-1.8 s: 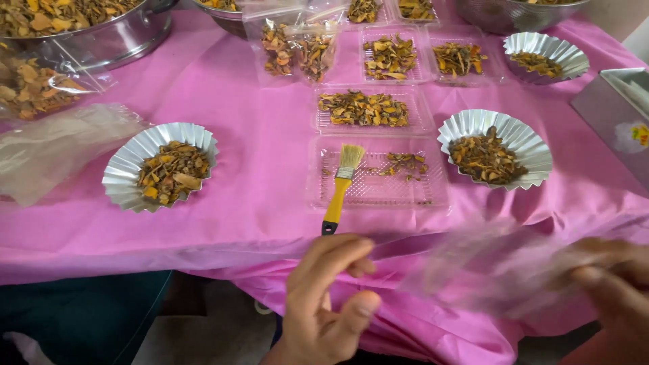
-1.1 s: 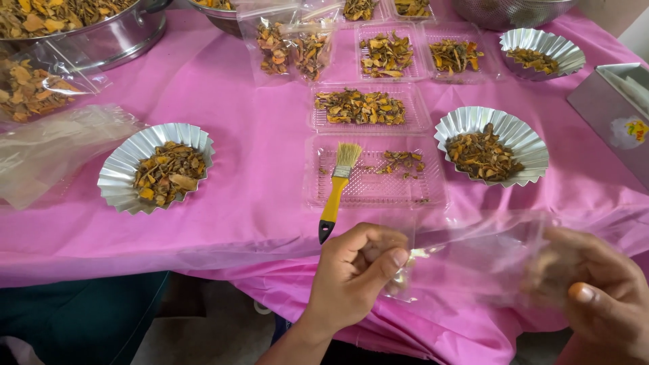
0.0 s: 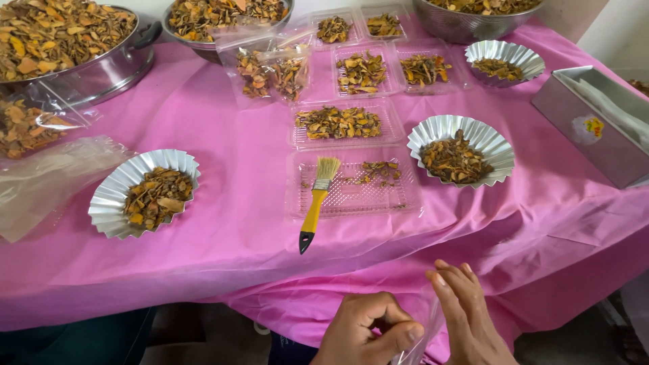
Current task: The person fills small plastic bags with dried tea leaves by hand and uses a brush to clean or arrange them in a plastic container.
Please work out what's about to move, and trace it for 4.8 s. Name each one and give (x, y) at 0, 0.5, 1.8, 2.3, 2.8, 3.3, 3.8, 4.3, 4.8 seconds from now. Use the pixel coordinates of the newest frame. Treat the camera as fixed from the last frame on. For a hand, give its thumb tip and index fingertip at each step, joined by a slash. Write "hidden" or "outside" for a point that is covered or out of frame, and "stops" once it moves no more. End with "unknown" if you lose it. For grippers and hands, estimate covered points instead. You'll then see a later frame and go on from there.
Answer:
small clear plastic zip bag: (424, 333) (436, 293) (418, 325) (392, 333) (422, 293) (420, 286) (409, 293) (432, 299) (445, 312)
left hand: (420, 328)/(406, 337) (449, 331)/(410, 347) (407, 305)/(400, 292) (394, 327)/(401, 337) (392, 337)/(389, 276) (389, 336)/(381, 275) (387, 332)/(382, 285) (389, 352)/(383, 290) (452, 344)/(459, 278)
right hand: outside/(436, 280) (432, 327)/(443, 332) (397, 334)/(412, 285) (385, 355)/(394, 286) (473, 288)/(485, 275) (470, 283)/(489, 275) (470, 289)/(470, 289) (489, 314)/(513, 283) (426, 343)/(446, 274)

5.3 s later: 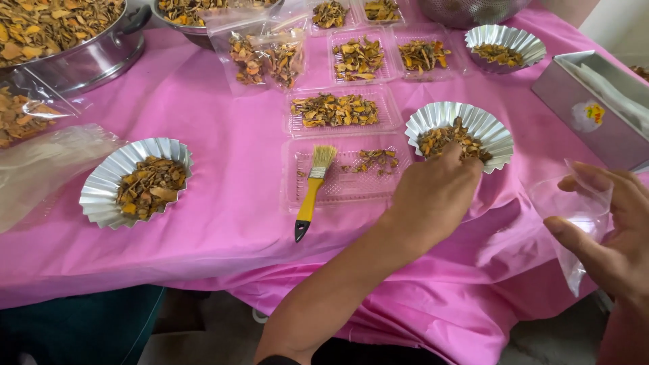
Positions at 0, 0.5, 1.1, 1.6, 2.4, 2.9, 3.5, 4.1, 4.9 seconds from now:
small clear plastic zip bag: (576, 218) (568, 181) (538, 143) (530, 139) (547, 143) (538, 141) (525, 140) (534, 147) (537, 152)
portion of dried tea leaves: (453, 142) (476, 158) (455, 142) (468, 141) (467, 151) (468, 148) (470, 143) (494, 142) (495, 146)
left hand: (459, 187)/(462, 185) (468, 140)/(481, 144) (481, 100)/(490, 91) (514, 102)/(514, 89) (462, 147)/(470, 138) (453, 137)/(463, 133) (505, 125)/(495, 104) (448, 155)/(455, 141) (449, 157)/(461, 152)
right hand: (547, 220)/(574, 167) (533, 183)/(559, 126) (501, 155)/(530, 104) (485, 149)/(524, 101) (510, 146)/(544, 98) (502, 152)/(533, 103) (488, 153)/(519, 101) (495, 152)/(528, 102) (500, 151)/(529, 109)

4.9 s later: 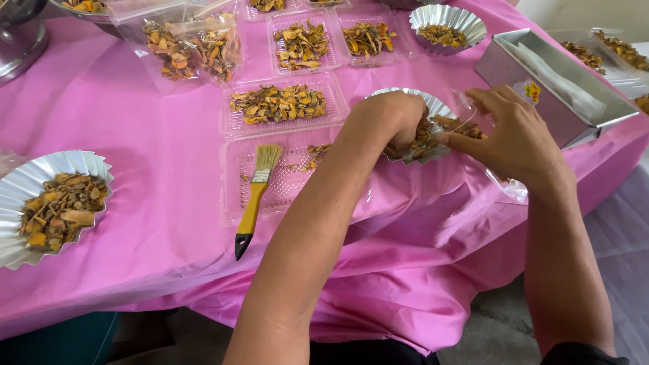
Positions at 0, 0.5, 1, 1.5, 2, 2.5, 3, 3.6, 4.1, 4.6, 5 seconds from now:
small clear plastic zip bag: (479, 137) (480, 133) (477, 134) (484, 144) (489, 145) (487, 145) (489, 147) (489, 148) (490, 148) (485, 150) (539, 155)
portion of dried tea leaves: (436, 135) (457, 128) (455, 124) (467, 132) (472, 133) (476, 140) (478, 142) (482, 147) (479, 140) (479, 145) (528, 170)
left hand: (397, 147)/(409, 141) (404, 134)/(413, 127) (450, 107)/(451, 88) (399, 123)/(417, 114) (398, 118)/(414, 110) (409, 130)/(414, 134) (413, 149)/(420, 148) (417, 141)/(419, 146) (424, 125)/(426, 124) (469, 87)/(472, 92) (386, 107)/(403, 101)
right hand: (444, 139)/(468, 93) (446, 142)/(471, 92) (443, 143)/(463, 103) (449, 139)/(474, 113) (456, 134)/(476, 121) (457, 132)/(476, 128) (456, 132)/(470, 124) (458, 132)/(474, 128) (456, 139)/(470, 108) (458, 145)/(476, 100) (568, 153)/(564, 104)

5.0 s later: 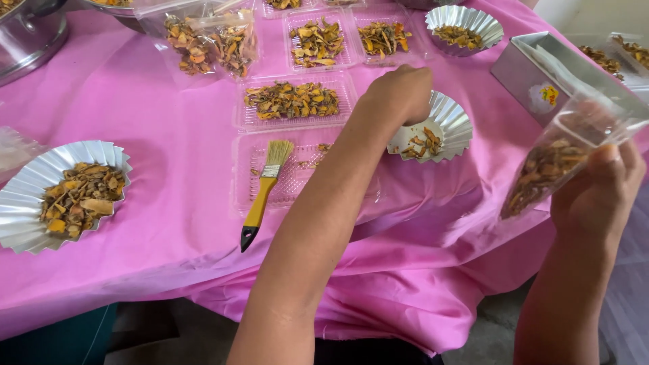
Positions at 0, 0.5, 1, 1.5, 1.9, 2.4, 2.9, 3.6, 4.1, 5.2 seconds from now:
small clear plastic zip bag: (558, 157) (501, 178) (500, 181) (513, 184) (508, 185) (495, 187) (492, 185) (484, 193) stops
portion of dried tea leaves: (546, 172) (498, 187) (498, 190) (509, 191) (508, 194) (491, 198) (490, 197) (482, 199) stops
left hand: (402, 105)/(419, 99) (423, 128)/(439, 114) (439, 155)/(447, 159) (441, 154)/(443, 156) (496, 135)/(499, 130) (428, 140)/(439, 130) (415, 128)/(429, 123) (422, 156)/(441, 167) (436, 139)/(440, 140) (423, 145)/(434, 158)
right hand: (589, 156)/(586, 107) (520, 151)/(497, 128) (517, 151)/(486, 126) (542, 162)/(512, 128) (488, 171)/(510, 127) (498, 169)/(500, 132) (492, 170)/(489, 134) (495, 172)/(478, 139) (496, 173)/(478, 141) (491, 179)/(474, 140)

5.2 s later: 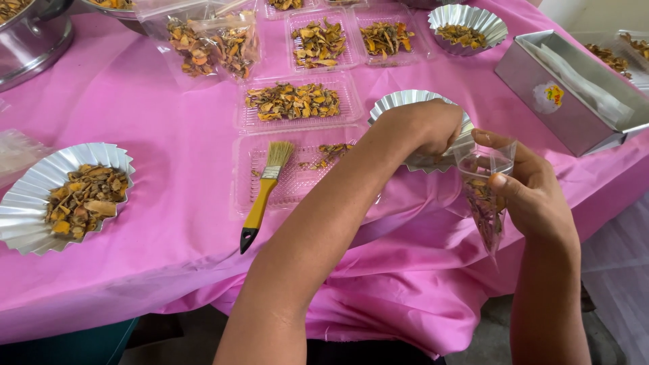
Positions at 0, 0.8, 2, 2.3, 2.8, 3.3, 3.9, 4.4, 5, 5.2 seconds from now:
small clear plastic zip bag: (486, 195) (486, 197) (501, 251) (401, 262) (395, 261) (395, 260) (387, 251) stops
portion of dried tea leaves: (486, 205) (486, 207) (490, 268) (403, 266) (398, 265) (398, 263) (389, 256) stops
left hand: (425, 146)/(436, 159) (438, 161)/(437, 170) (337, 151)/(339, 143) (330, 158)/(339, 168) (336, 153)/(346, 160) (341, 161)/(341, 156) (337, 160)/(337, 171) (309, 160)/(318, 156) (326, 173)/(345, 172) (330, 169)/(336, 174)
right hand: (493, 180)/(476, 140) (493, 182)/(474, 142) (537, 268)/(514, 202) (387, 272)/(377, 211) (378, 273)/(369, 213) (380, 272)/(371, 212) (378, 258)/(380, 195) stops

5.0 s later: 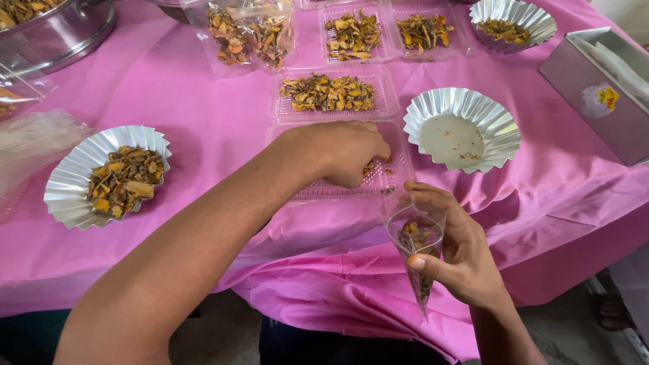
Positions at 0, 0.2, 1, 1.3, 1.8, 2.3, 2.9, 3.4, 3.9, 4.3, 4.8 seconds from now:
left hand: (353, 169)/(373, 169) (357, 165)/(363, 171) (408, 221)/(384, 230) (337, 160)/(348, 164) (353, 154)/(370, 163) (378, 198)/(368, 194) (383, 172)/(360, 167) (371, 154)/(368, 157) (409, 221)/(384, 226) (365, 143)/(353, 150) (374, 149)/(367, 154)

